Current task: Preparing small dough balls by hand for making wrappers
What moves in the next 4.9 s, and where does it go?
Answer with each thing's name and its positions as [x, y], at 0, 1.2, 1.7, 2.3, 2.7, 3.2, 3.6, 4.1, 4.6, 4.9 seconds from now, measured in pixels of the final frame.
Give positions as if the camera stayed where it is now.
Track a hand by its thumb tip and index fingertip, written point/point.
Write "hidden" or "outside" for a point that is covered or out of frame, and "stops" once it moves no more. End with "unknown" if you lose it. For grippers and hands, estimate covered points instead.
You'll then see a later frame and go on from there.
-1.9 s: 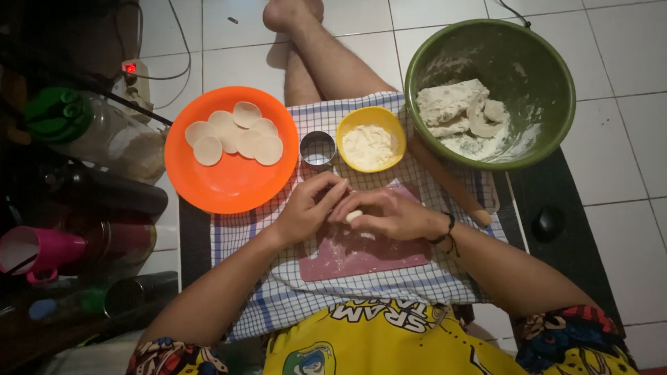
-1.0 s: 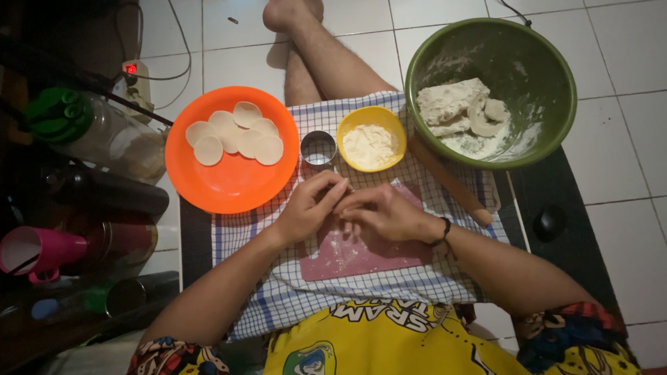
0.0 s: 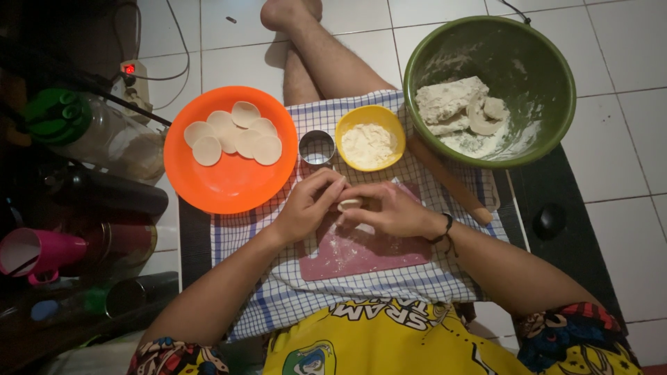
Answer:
small piece of dough: [349, 204] [341, 210] [357, 215] [355, 210] [350, 207] [347, 205] [345, 205] [346, 210] [352, 205] [348, 202]
left hand: [341, 183]/[349, 190] [341, 183]/[350, 190] [341, 184]/[349, 191] [339, 183]/[349, 192] [337, 182]/[347, 189] [330, 172]/[346, 187] [332, 178]/[345, 187] [317, 169]/[345, 183] [323, 167]/[351, 188] [327, 173]/[351, 190]
right hand: [347, 220]/[338, 203] [349, 209]/[331, 208] [347, 240]/[338, 206] [345, 229]/[333, 206] [345, 218]/[325, 207] [346, 210]/[326, 204] [356, 217]/[332, 187] [351, 223]/[334, 201] [346, 217]/[337, 210] [346, 217]/[333, 202]

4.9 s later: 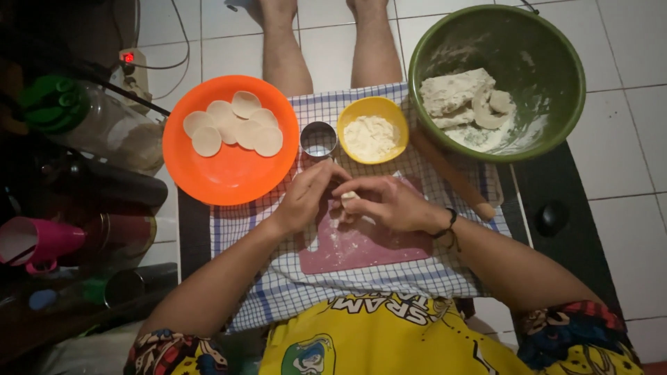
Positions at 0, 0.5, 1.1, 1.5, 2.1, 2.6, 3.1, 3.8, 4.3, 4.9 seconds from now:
small piece of dough: [349, 197] [350, 204] [348, 216] [348, 213] [354, 203] [355, 209] [355, 203] [352, 199] [362, 198] [355, 204]
left hand: [329, 167]/[353, 185] [327, 167]/[351, 183] [332, 170]/[352, 185] [337, 173]/[353, 187] [340, 177]/[354, 185] stops
right hand: [347, 212]/[335, 196] [348, 219]/[337, 204] [349, 217]/[336, 215] [350, 218]/[335, 211] [349, 211]/[337, 207] [350, 230]/[343, 213] [352, 219]/[341, 207] [351, 206]/[335, 203] [349, 211]/[339, 199] [349, 217]/[336, 197]

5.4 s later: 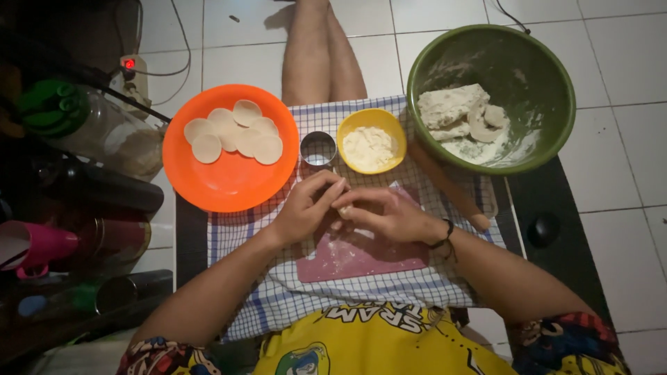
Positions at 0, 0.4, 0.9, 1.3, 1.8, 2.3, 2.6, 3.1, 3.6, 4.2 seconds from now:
right hand: [349, 217]/[336, 206] [349, 227]/[339, 211] [345, 230]/[338, 217] [344, 233]/[336, 225] [347, 217]/[330, 206] [353, 222]/[340, 211] [350, 228]/[340, 214] [351, 212]/[336, 203] [353, 235]/[339, 214] [350, 218]/[338, 210]

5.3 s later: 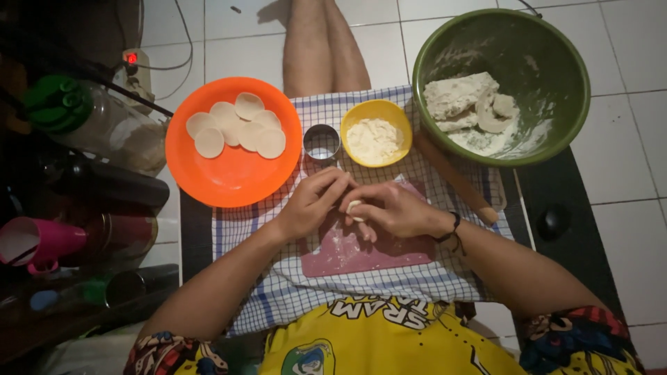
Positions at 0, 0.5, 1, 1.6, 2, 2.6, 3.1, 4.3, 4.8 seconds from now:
small piece of dough: [355, 209] [355, 207] [356, 213] [355, 208] [350, 209] [364, 207] [358, 196] hidden [361, 200]
left hand: [344, 179]/[356, 190] [344, 181]/[355, 190] [346, 180]/[355, 188] [347, 182]/[355, 190] [346, 182]/[355, 189] [344, 180]/[353, 190] [343, 177]/[354, 186] [368, 237]/[382, 239] unknown
right hand: [353, 210]/[344, 214] [352, 210]/[338, 207] [349, 213]/[341, 215] [351, 217]/[336, 211] [350, 208]/[338, 203] [350, 229]/[344, 209] [347, 212]/[331, 189] [355, 226]/[339, 193] [352, 217]/[338, 195]

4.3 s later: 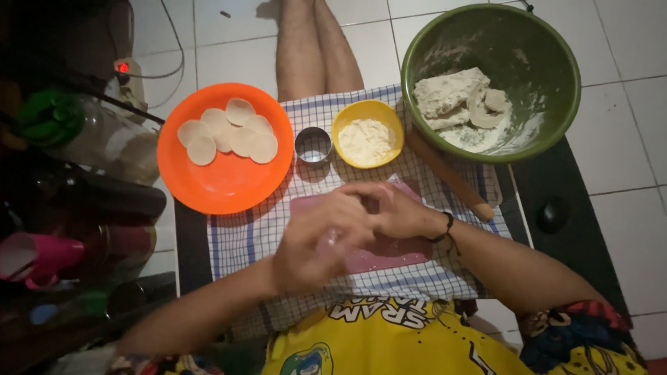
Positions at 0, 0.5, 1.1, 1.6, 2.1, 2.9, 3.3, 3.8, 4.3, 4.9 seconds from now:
small piece of dough: hidden [358, 202] [358, 202] [356, 203] [351, 196] [356, 210] [351, 215] [347, 211] [342, 221] [345, 225]
right hand: [353, 228]/[337, 196] [349, 220]/[335, 198] [351, 217]/[335, 199] [355, 207]/[336, 201] [344, 195]/[326, 194] [346, 229]/[339, 218] [348, 233]/[338, 219] [346, 228]/[336, 214] [344, 240]/[330, 218] [343, 230]/[332, 229]

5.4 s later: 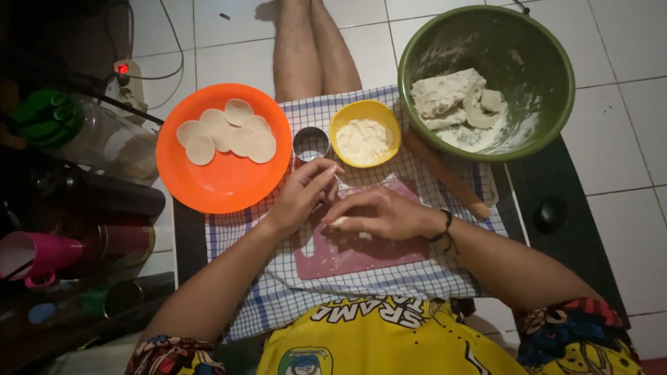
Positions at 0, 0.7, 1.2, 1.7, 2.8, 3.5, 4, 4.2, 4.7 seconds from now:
small piece of dough: [339, 222] [340, 213] [347, 213] [352, 219] [347, 210] [345, 215] [344, 217] [346, 223] [338, 222]
right hand: [343, 227]/[328, 222] [345, 224]/[330, 209] [351, 218]/[337, 200] [352, 231]/[341, 214] [342, 215]/[337, 212] [346, 237]/[330, 208] [346, 227]/[333, 213] [343, 232]/[336, 227] [345, 231]/[327, 222]

